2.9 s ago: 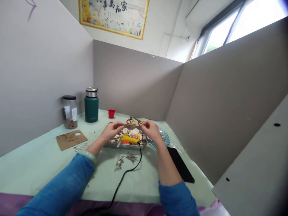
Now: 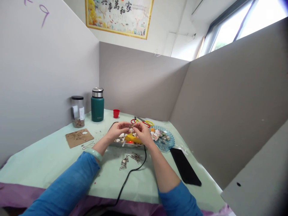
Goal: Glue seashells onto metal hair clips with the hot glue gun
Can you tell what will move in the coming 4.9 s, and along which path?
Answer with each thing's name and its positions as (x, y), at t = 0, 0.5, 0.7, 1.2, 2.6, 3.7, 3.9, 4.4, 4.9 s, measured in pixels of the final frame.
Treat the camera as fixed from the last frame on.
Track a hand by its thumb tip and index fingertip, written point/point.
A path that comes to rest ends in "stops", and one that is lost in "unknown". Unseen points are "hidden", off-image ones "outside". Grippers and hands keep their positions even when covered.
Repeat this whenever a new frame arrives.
right hand: (134, 128)/(134, 127) (135, 127)/(133, 124) (134, 128)/(132, 127) (134, 129)/(132, 128) (134, 131)/(131, 129) (133, 130)/(132, 128) (133, 130)/(132, 128) (132, 131)/(132, 130) (131, 137)/(135, 136)

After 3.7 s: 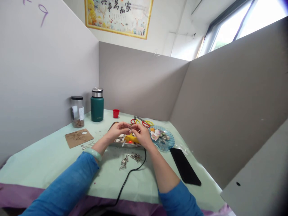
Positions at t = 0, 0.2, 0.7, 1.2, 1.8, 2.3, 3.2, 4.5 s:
yellow hot glue gun: (130, 139) (130, 139) (130, 139) (130, 138) (140, 123) (139, 121) (139, 122) (143, 122)
small metal hair clip: (130, 127) (130, 127) (131, 127) (127, 125) (124, 122) (124, 123) (131, 126) (133, 127)
left hand: (130, 130)/(130, 127) (130, 130)/(131, 127) (131, 130)/(130, 128) (128, 125)/(128, 123) (123, 123)/(123, 120) (123, 124)/(123, 121) (132, 126)/(131, 126) (131, 130)/(131, 129)
right hand: (133, 130)/(131, 128) (132, 130)/(132, 128) (132, 131)/(131, 130) (131, 137)/(135, 136) (138, 125)/(139, 127) (135, 127)/(136, 128) (132, 127)/(134, 127) (135, 127)/(137, 125)

